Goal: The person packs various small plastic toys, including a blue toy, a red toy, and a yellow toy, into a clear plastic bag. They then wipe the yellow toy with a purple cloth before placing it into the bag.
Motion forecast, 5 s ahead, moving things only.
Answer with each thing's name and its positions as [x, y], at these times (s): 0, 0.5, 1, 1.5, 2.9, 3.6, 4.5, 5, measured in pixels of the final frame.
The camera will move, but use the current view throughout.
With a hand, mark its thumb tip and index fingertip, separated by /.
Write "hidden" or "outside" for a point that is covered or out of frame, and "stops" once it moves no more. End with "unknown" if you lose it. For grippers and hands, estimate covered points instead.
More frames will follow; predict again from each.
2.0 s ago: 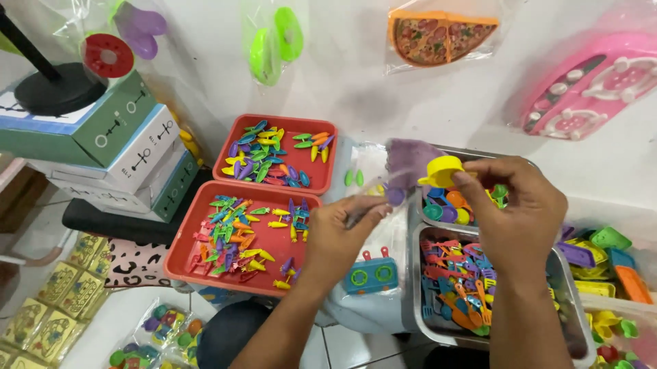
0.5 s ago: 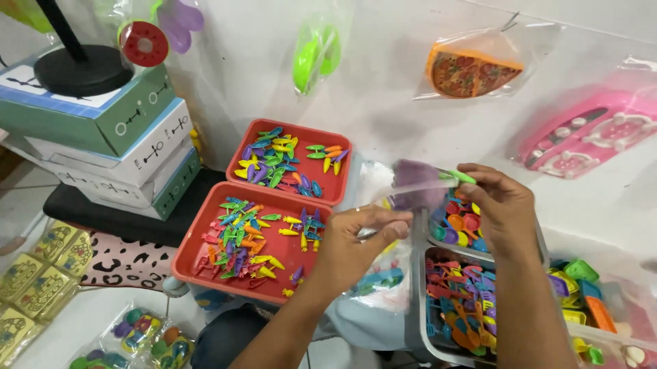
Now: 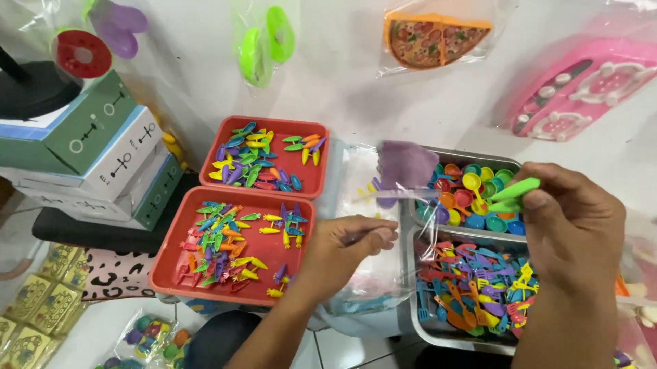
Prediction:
clear plastic bag: [388, 241] [430, 266] [382, 254] [381, 264] [380, 262] [390, 258] [400, 209] [413, 202]
blue toy stove: [364, 302] [366, 308] [367, 313] [368, 314] [372, 314] [381, 309] [391, 273] [389, 276]
green toy vegetable pair: [512, 196] [543, 222] [469, 208] [428, 213] [394, 224] [400, 227] [408, 232] [410, 220]
left hand: [384, 237]/[392, 225] [418, 286]/[430, 268] [390, 234]/[393, 224] [399, 246]/[402, 236] [396, 246]/[398, 238] [400, 256]/[403, 246] stops
right hand: [528, 199]/[533, 170] [556, 233]/[559, 202] [478, 212]/[479, 187] [426, 225]/[433, 202] [413, 242]/[414, 171] [420, 209]/[411, 197] [415, 227]/[410, 215] [422, 218]/[412, 206]

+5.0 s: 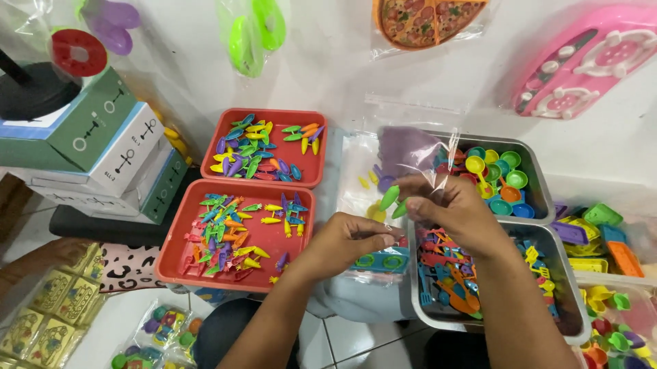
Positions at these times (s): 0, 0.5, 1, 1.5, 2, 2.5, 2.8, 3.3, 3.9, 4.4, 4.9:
clear plastic bag: [400, 184] [395, 199] [391, 217] [400, 210] [401, 198] [398, 201] [399, 193] [393, 202] [405, 195] [387, 202] [351, 204]
blue toy stove: [380, 261] [380, 265] [382, 260] [387, 248] [384, 237] [383, 233] [386, 227] [385, 229] [397, 229] [387, 245] [354, 261]
green toy vegetable pair: [394, 203] [397, 207] [389, 229] [393, 219] [381, 216] [377, 221] [381, 211] [376, 226] [388, 234] [377, 252] [342, 272]
left hand: [388, 244]/[395, 234] [387, 251]/[394, 232] [385, 260]/[393, 236] [386, 265]/[391, 230] [383, 254]/[386, 228] [383, 256]/[386, 227] [382, 255]/[385, 229] [385, 259]/[384, 229] [381, 221]/[391, 215] [360, 207]/[375, 179] [322, 191]/[329, 163]
right hand: [409, 201]/[399, 189] [405, 193]/[402, 185] [399, 200]/[389, 198] [408, 206]/[402, 200] [407, 196]/[402, 190] [393, 218]/[393, 198] [396, 202]/[395, 182] [383, 221]/[386, 188] [428, 179]/[415, 163] [403, 198]/[387, 174] [354, 275]/[345, 254]

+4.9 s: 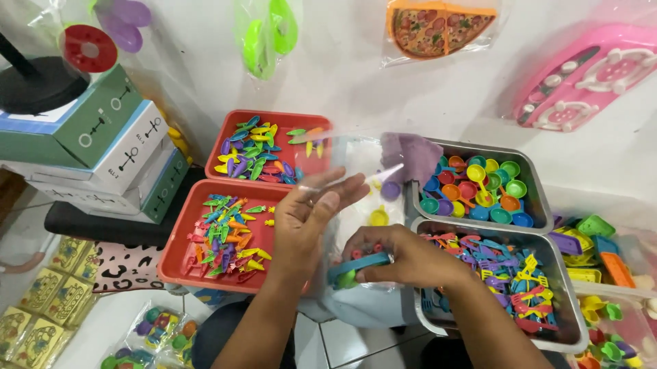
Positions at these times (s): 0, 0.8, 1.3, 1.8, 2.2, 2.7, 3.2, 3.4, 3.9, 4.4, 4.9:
clear plastic bag: [359, 210] [340, 222] [340, 224] [380, 216] [389, 229] [386, 225] [379, 218] [378, 214] [386, 211] [398, 195] [429, 195]
blue toy stove: [359, 268] [343, 268] [342, 270] [361, 259] [373, 261] [371, 260] [360, 263] [359, 261] [365, 258] [380, 239] [384, 262]
green toy vegetable pair: [347, 278] [337, 275] [336, 276] [354, 266] [352, 268] [350, 271] [348, 273] [347, 270] [351, 266] [361, 266] [370, 267]
yellow toy corn pair: [374, 187] [383, 181] [389, 178] [448, 211] [419, 213] [410, 214] [397, 199] [403, 195] [399, 213] [428, 194] [443, 186]
left hand: [333, 196]/[341, 170] [335, 187]/[341, 174] [351, 196]/[351, 183] [384, 221]/[379, 200] [394, 239]/[395, 217] [392, 231]/[392, 214] [375, 213]/[376, 200] [384, 216]/[377, 188] [383, 225]/[387, 217] [385, 259]/[386, 218] [389, 256]/[396, 243]
right hand: [359, 281]/[351, 260] [378, 190]/[386, 187] [399, 182]/[398, 173] [457, 222]/[478, 199] [423, 228]/[436, 209] [421, 229]/[428, 207] [409, 234]/[411, 167] [413, 209]/[416, 190] [413, 207]/[416, 178] [429, 204]/[434, 187] [443, 199]/[448, 183]

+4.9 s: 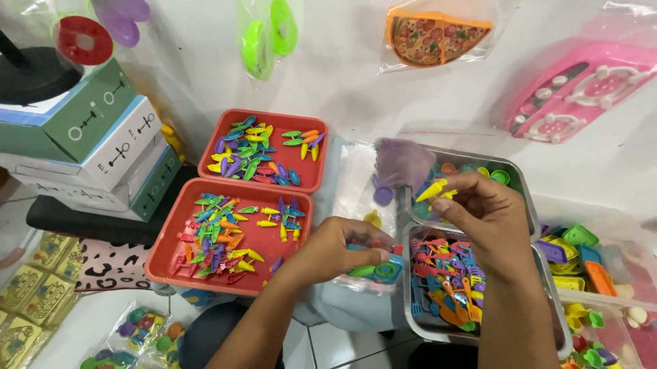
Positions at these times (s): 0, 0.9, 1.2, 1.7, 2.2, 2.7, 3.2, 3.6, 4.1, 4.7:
clear plastic bag: [421, 200] [418, 176] [412, 167] [411, 183] [417, 173] [420, 171] [387, 149] [377, 177] [362, 221] [354, 226]
blue toy stove: [376, 265] [373, 251] [372, 248] [371, 250] [374, 244] [369, 243] [366, 215] [375, 234] [354, 279] [349, 275]
green toy vegetable pair: [361, 271] [358, 246] [355, 244] [358, 242] [362, 240] [359, 237] [351, 223] [358, 244] [345, 285] [338, 280]
yellow toy corn pair: [435, 191] [381, 225] [381, 226] [384, 237] [389, 229] [389, 247] [384, 222] [387, 245] [369, 282] [363, 275]
left hand: [380, 260]/[387, 246] [373, 261]/[374, 236] [375, 258]/[376, 232] [377, 260]/[380, 229] [378, 264]/[379, 221] [378, 263]/[379, 221] [375, 236]/[366, 190] [370, 220]/[363, 182] [351, 197]/[358, 187] [343, 192]/[357, 187]
right hand: [435, 204]/[440, 188] [407, 221]/[402, 208] [394, 229]/[389, 221] [401, 231]/[398, 228] [401, 228]/[398, 209] [401, 224]/[397, 203] [394, 235]/[390, 202] [390, 234]/[383, 221] [376, 272]/[366, 253] [380, 230]/[371, 206]

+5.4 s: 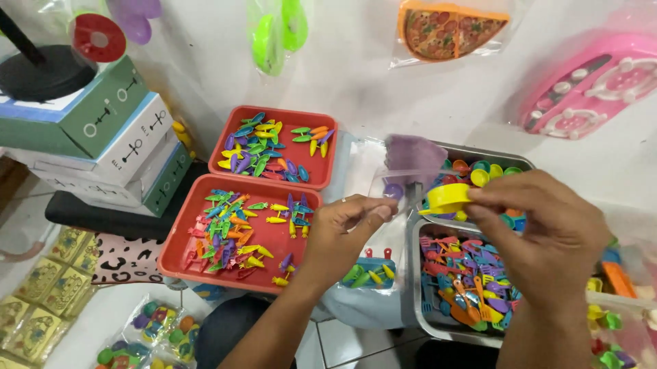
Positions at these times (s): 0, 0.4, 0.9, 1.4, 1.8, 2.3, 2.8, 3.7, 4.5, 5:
clear plastic bag: [380, 231] [403, 230] [399, 232] [397, 227] [386, 222] [415, 200] [412, 184] [417, 184] [434, 215] [428, 221]
blue toy stove: [370, 272] [393, 271] [389, 273] [385, 271] [379, 261] [395, 234] [382, 252] [380, 247] [397, 263] [394, 267]
green toy vegetable pair: [356, 277] [378, 276] [374, 278] [370, 276] [368, 269] [367, 261] [366, 254] [363, 254] hidden hidden
yellow toy corn pair: [381, 275] [397, 276] [395, 281] [393, 280] [392, 266] [392, 260] [391, 254] [388, 253] [397, 271] [395, 273]
yellow toy pot: [448, 199] [436, 200] [415, 206] [394, 210] [380, 224] [376, 231] [370, 223] [369, 226] [388, 245] [386, 246]
purple toy pan: [393, 191] [393, 191] [393, 191] [393, 191] [393, 191] [393, 191] [393, 191] hidden [500, 183] [438, 242]
left hand: [386, 213]/[394, 206] [404, 229]/[413, 220] [402, 234]/[399, 216] [392, 224]/[398, 197] [376, 204]/[381, 173] [394, 256]/[393, 212] [389, 244]/[389, 217] [381, 247]/[384, 220] [397, 264]/[400, 240] [394, 267]/[400, 243]
right hand: [465, 208]/[480, 190] [447, 216]/[454, 200] [424, 218]/[424, 207] [428, 209]/[487, 141] [410, 204]/[408, 196] [438, 185]/[438, 183] [484, 149]/[460, 137] [388, 183]/[392, 179] [538, 190]/[556, 178] [504, 206]/[518, 174]

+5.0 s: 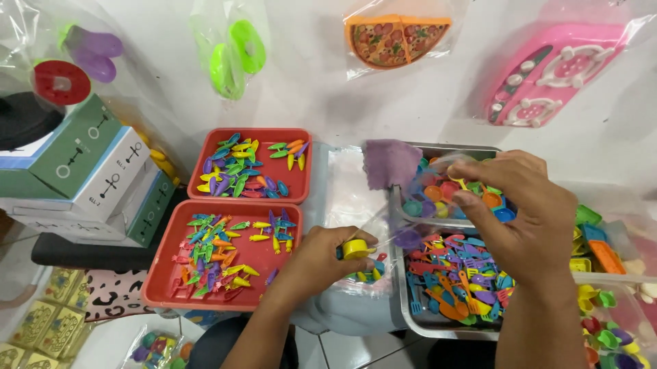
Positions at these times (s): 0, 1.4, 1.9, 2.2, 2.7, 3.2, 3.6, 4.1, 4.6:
clear plastic bag: [395, 220] [364, 203] [364, 206] [361, 207] [358, 214] [357, 221] [364, 225] [390, 212] [361, 195]
blue toy stove: [368, 269] [358, 235] [350, 230] [345, 229] [345, 235] [341, 247] [359, 246] [389, 246] [367, 224]
green toy vegetable pair: hidden [346, 239] [341, 233] [333, 233] [333, 239] [327, 250] [346, 252] [375, 255] [355, 237]
yellow toy corn pair: [369, 275] [374, 237] [366, 234] [357, 232] [357, 238] [352, 251] [373, 249] [401, 247] [381, 224]
yellow toy pot: [355, 249] [344, 222] [341, 216] [336, 217] [336, 223] [335, 229] [348, 236] [365, 224] [340, 205]
purple toy pan: [409, 239] [373, 219] [371, 218] [363, 217] [362, 221] [359, 232] [376, 231] [403, 223] [379, 198]
left hand: [366, 268]/[372, 244] [335, 209]/[346, 198] [339, 207]/[332, 196] [336, 207]/[327, 198] [336, 208]/[328, 203] [337, 208]/[328, 203] [351, 219]/[332, 194] [375, 251]/[369, 225] [362, 229]/[350, 211]
right hand: [452, 199]/[459, 167] [390, 204]/[384, 197] [403, 200]/[405, 191] [393, 200]/[400, 189] [395, 201]/[399, 193] [393, 205]/[428, 197] [385, 210]/[389, 192] [424, 188]/[420, 153] [382, 242]/[382, 205]

